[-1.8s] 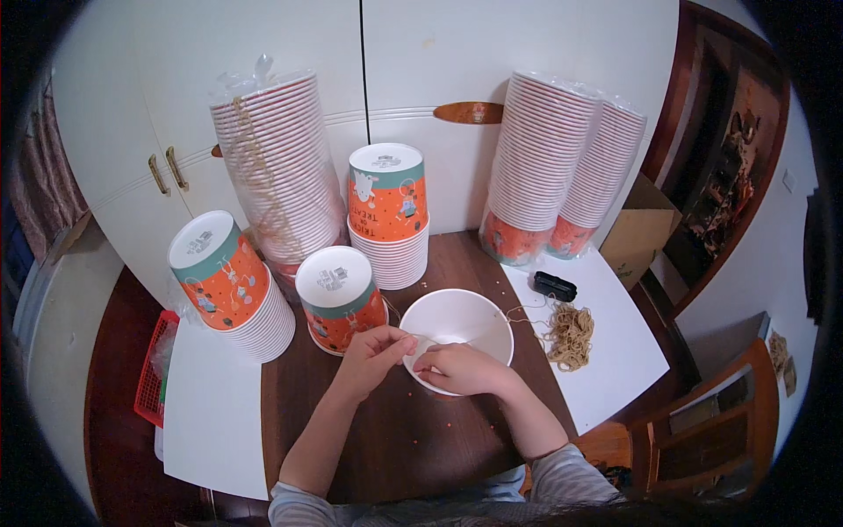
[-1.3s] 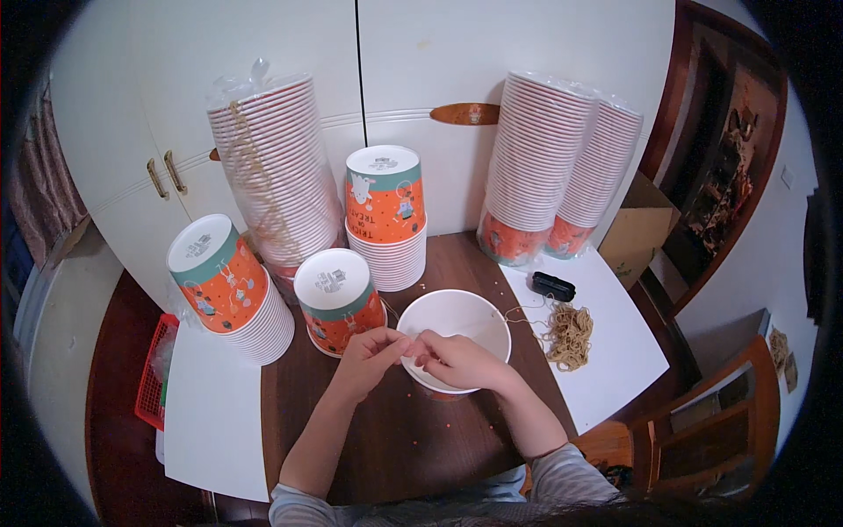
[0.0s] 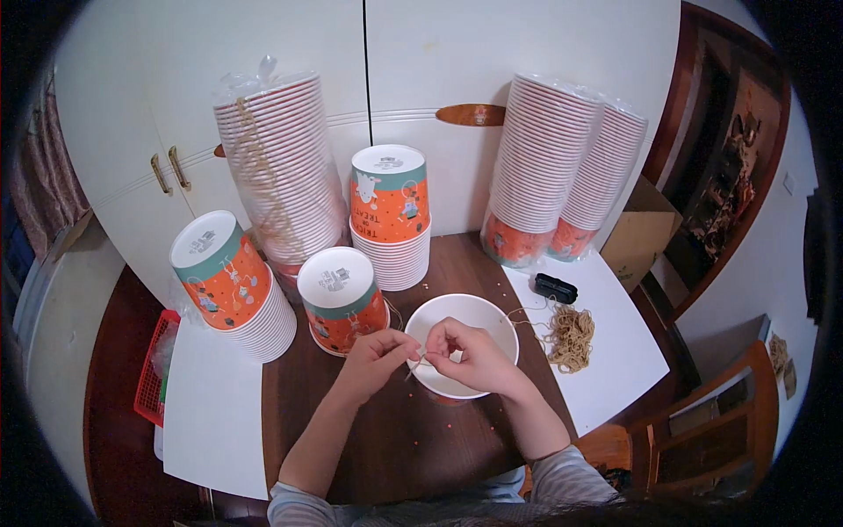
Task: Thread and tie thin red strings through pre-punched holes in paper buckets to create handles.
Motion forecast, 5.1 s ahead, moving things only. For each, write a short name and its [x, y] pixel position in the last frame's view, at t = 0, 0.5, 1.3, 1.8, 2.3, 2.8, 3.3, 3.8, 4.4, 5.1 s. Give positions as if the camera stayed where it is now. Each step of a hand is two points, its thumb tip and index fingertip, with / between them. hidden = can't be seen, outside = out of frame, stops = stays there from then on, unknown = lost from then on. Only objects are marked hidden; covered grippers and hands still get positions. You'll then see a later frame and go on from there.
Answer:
left hand: [410, 346]/[416, 345] [419, 371]/[415, 362] [421, 361]/[422, 357] [407, 347]/[408, 347] [403, 345]/[402, 345] [411, 355]/[406, 342] stops

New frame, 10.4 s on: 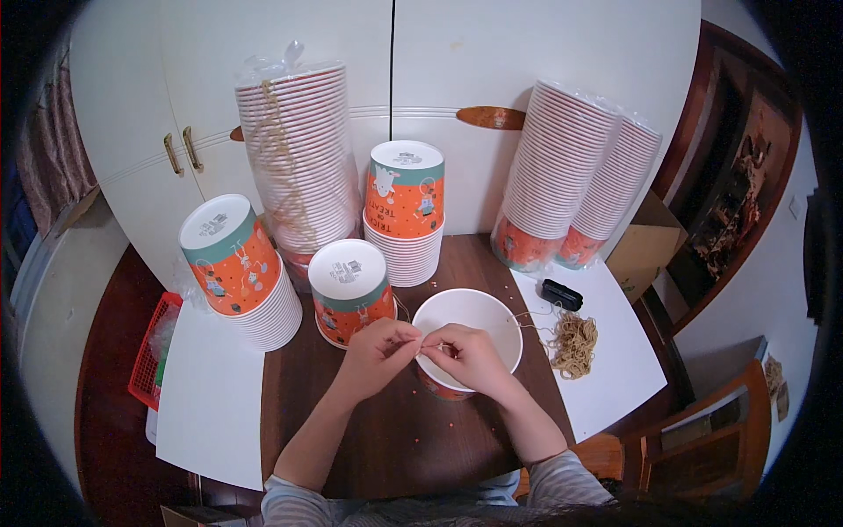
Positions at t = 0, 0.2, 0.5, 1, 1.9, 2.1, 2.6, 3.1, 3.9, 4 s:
left hand: [416, 345]/[416, 337] [418, 352]/[415, 342] [420, 355]/[417, 349] [421, 350]/[417, 346] [423, 354]/[420, 351] stops

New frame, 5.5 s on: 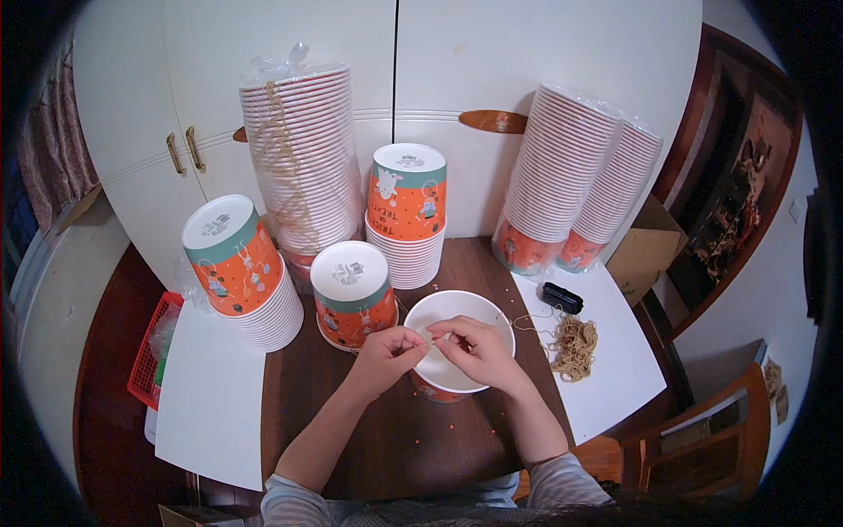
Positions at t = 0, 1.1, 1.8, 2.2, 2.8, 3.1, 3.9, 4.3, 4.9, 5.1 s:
short piece of twine: [433, 341] [436, 344] [432, 350] [432, 356] [426, 377] [421, 407] [423, 420] [428, 414] stops
left hand: [423, 350]/[425, 347] [424, 350]/[422, 349] [422, 354]/[420, 349] [429, 365]/[424, 355] [403, 389]/[402, 381] [405, 410]/[406, 402] [414, 401]/[418, 398] [407, 382]/[409, 383] stops
right hand: [440, 347]/[434, 330] [440, 343]/[440, 341] [439, 348]/[441, 344] [435, 352]/[443, 339] [449, 372]/[449, 357] [435, 425]/[433, 409] [439, 429]/[432, 423] [455, 430]/[444, 423] stops

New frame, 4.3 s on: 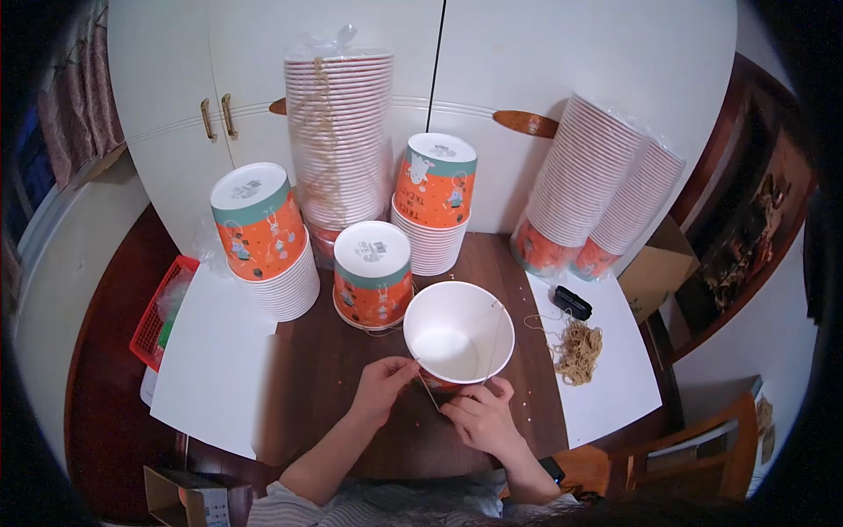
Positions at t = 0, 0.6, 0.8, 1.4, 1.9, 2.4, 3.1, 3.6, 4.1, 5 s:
orange Halloween paper bucket: [458, 337] [463, 337] [461, 338] [464, 336] [464, 331] [460, 304] [393, 245] [382, 267] [382, 276] [380, 278]
short piece of twine: [432, 398] [434, 396] [434, 397] [434, 397] hidden hidden [412, 321] [403, 330] [403, 335] [417, 321]
short stack of orange buckets with handles: [373, 277] [373, 277] [373, 277] [373, 277] [373, 277] [373, 277] [373, 277] [373, 277] [373, 277] [377, 331]
right hand: [456, 417]/[446, 408] [459, 419]/[447, 414] [459, 419]/[448, 414] [459, 409]/[456, 405] [480, 380]/[479, 362] [530, 284]/[521, 282] [423, 248]/[417, 248] [418, 265]/[405, 262] [420, 271]/[407, 267] [442, 250]/[457, 232]

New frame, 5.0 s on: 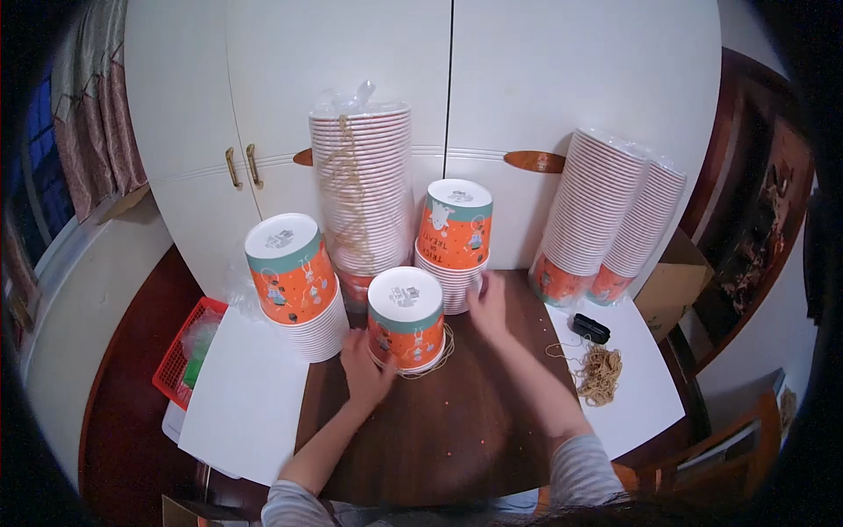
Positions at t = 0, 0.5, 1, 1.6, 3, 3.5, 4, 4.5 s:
orange Halloween paper bucket: [406, 318] [398, 317] [383, 317] stops
short piece of twine: [444, 357] [441, 351] hidden hidden [437, 338] stops
short stack of orange buckets with handles: [407, 368] [416, 367] [375, 369] hidden [391, 366] stops
orange Halloween paper bucket: [456, 224] [454, 224] [461, 207] [463, 207] [480, 348] [484, 351] [483, 351] [492, 350]
left hand: [386, 354]/[367, 333] [411, 344]/[415, 317] [433, 346]/[437, 313] [461, 281]/[464, 260] [443, 366]/[443, 358] [443, 377]/[437, 353] [442, 377]/[436, 351] [446, 375]/[434, 345]
right hand: [464, 288]/[477, 270] [473, 219]/[475, 208] [484, 200]/[484, 193] [486, 192]/[484, 189] [544, 339]/[541, 335] [550, 345]/[549, 342] [574, 344]/[574, 338] [568, 364]/[572, 363]

